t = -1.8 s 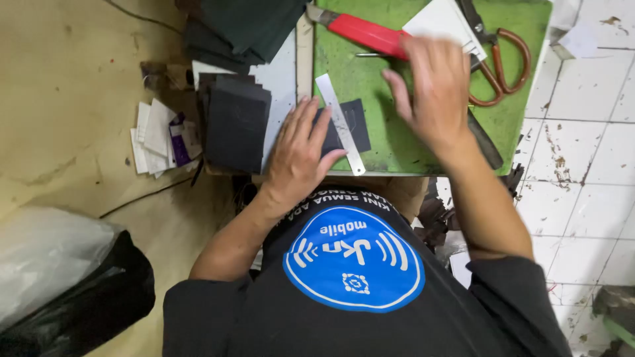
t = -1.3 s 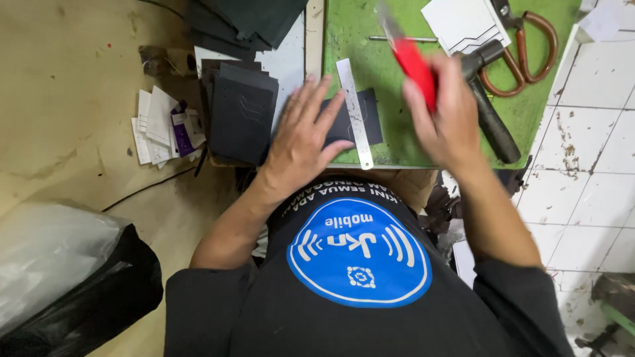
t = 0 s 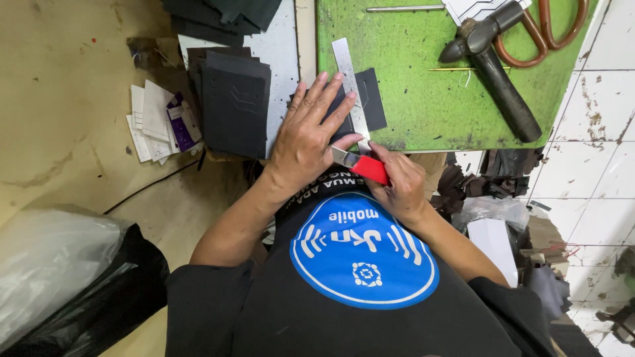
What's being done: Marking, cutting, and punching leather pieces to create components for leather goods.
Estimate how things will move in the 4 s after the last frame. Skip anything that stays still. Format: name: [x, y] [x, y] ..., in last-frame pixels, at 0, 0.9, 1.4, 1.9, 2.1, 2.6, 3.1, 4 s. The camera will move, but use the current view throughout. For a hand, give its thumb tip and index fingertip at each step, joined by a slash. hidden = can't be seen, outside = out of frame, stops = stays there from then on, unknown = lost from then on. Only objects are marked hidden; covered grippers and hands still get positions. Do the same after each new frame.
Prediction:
red utility knife: [367, 168] [403, 157] [389, 154] [384, 149] [383, 148] [381, 145] [383, 153] [402, 161]
right hand: [363, 167]/[370, 144] [399, 183]/[414, 145] [385, 180]/[393, 146] [381, 178]/[387, 144] [381, 178]/[386, 144] [380, 177]/[380, 142] [384, 194]/[391, 156] [396, 185]/[409, 148]

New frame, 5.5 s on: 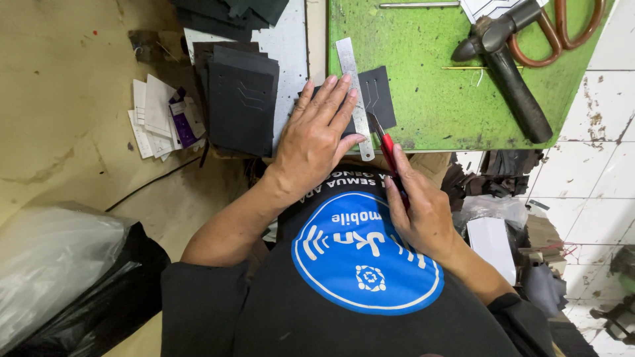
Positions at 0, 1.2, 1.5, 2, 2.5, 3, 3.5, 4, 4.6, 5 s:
red utility knife: [390, 154] [383, 148] [384, 153] [387, 159] [405, 163] [394, 163] [402, 155] [402, 155] [386, 160] [378, 156]
left hand: [367, 138]/[356, 94] [362, 136]/[355, 96] [362, 136]/[358, 91] [363, 138]/[358, 89] [359, 144]/[353, 102] stops
right hand: [387, 181]/[393, 144] [380, 179]/[379, 139] [385, 191]/[390, 150] [387, 199]/[393, 158] [402, 191]/[415, 153] [391, 188]/[397, 152] [385, 177]/[398, 148] [395, 179]/[411, 144] [384, 186]/[390, 150] [375, 183]/[380, 148]

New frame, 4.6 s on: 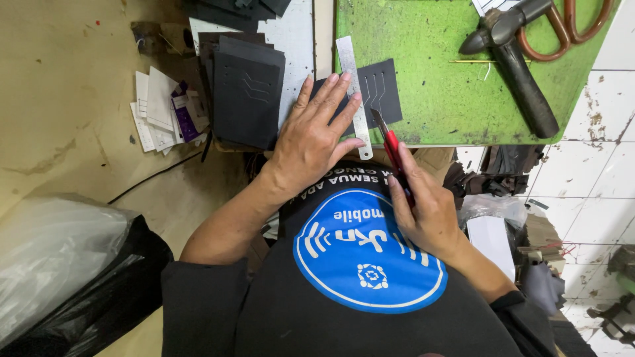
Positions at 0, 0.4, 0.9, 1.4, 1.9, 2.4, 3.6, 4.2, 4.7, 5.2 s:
red utility knife: [394, 152] [387, 147] [382, 145] [381, 141] [384, 151] [395, 161] [418, 144] [417, 140] [427, 137] [408, 136]
steel ruler: [354, 97] [354, 97] [354, 98] [354, 97] [354, 97] [354, 98] [369, 111] [372, 106] stops
black leather piece with slot marks: [357, 96] [357, 96] [357, 96] [357, 96] [357, 96] [357, 96] [354, 111] stops
left hand: [367, 142]/[361, 97] [367, 141]/[360, 98] [366, 142]/[359, 99] [362, 142]/[359, 95] [361, 142]/[360, 95] [363, 145]/[360, 98] [377, 127]/[369, 88] stops
right hand: [391, 178]/[399, 141] [382, 175]/[388, 139] [380, 175]/[383, 135] [382, 182]/[388, 138] [385, 193]/[390, 151] [394, 189]/[398, 147] [390, 159]/[395, 149] [387, 155]/[392, 147] [418, 164]/[436, 130] [403, 167]/[415, 131]

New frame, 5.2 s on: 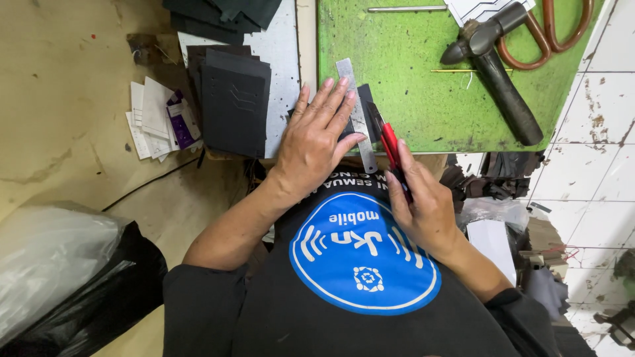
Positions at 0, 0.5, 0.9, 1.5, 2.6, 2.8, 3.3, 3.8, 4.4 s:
red utility knife: [390, 145] [389, 144] [383, 138] [380, 134] [384, 147] [414, 150] [370, 165] stops
left hand: [367, 136]/[356, 95] [366, 135]/[355, 95] [366, 136]/[355, 96] [365, 134]/[354, 96] [369, 133]/[355, 95] [361, 140]/[349, 101] [351, 138]/[343, 101] [357, 137]/[346, 97] [357, 135]/[346, 96]
right hand: [386, 175]/[395, 140] [387, 173]/[395, 139] [381, 173]/[388, 138] [377, 169]/[378, 131] [387, 181]/[386, 145] [389, 180]/[403, 159] [353, 172]/[363, 156] stops

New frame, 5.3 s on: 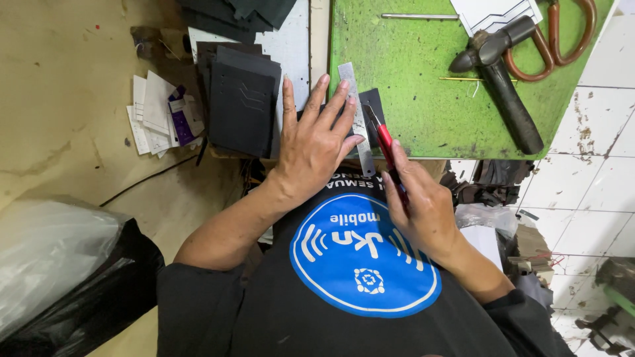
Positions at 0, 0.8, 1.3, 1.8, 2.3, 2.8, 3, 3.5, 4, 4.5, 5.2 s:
red utility knife: [385, 141] [382, 142] [383, 147] [383, 151] [406, 163] [386, 157] [383, 156] [398, 153] [399, 151] [382, 146] [375, 143]
left hand: [366, 136]/[356, 102] [361, 139]/[357, 103] [361, 137]/[356, 101] [361, 139]/[357, 103] [351, 148]/[349, 112] stops
right hand: [382, 174]/[389, 138] [386, 183]/[390, 143] [385, 190]/[389, 151] [385, 192]/[390, 155] [382, 180]/[397, 172] [368, 175]/[370, 162] [365, 176]/[367, 163] [380, 176]/[384, 158] [394, 184]/[413, 151] [380, 184]/[391, 149] [375, 182]/[380, 147]

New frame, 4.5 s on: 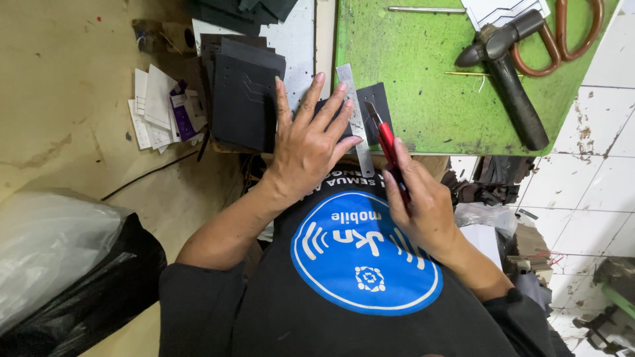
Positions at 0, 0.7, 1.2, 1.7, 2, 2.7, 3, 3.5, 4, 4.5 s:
red utility knife: [387, 140] [380, 137] [380, 140] [382, 148] [394, 154] [402, 95] [414, 106] stops
steel ruler: [355, 120] [355, 120] [356, 121] [357, 120] [356, 119] [418, 72] stops
black leather piece with slot marks: [352, 119] [352, 119] [352, 119] [352, 119] [352, 119] [368, 136] [388, 137] [385, 129] [375, 131] [382, 146]
brown-handled scissors: [552, 24] [552, 24] [552, 24] [552, 24] [552, 24] [552, 24] [562, 8] [580, 15] [469, 181] [416, 196]
left hand: [362, 139]/[353, 103] [360, 139]/[352, 103] [360, 140]/[353, 103] [360, 139]/[354, 103] [361, 138]/[352, 103] [385, 130]/[381, 119] [399, 126]/[399, 118] [394, 103]/[401, 98] [383, 97]/[386, 98] [391, 108]/[396, 105]
right hand: [385, 177]/[398, 141] [380, 176]/[386, 139] [383, 180]/[387, 140] [384, 192]/[390, 150] [388, 184]/[398, 147] [409, 125]/[433, 93] [535, 56]/[558, 0] [551, 66]/[571, 5] [446, 178]/[465, 154] [417, 209]/[392, 183]

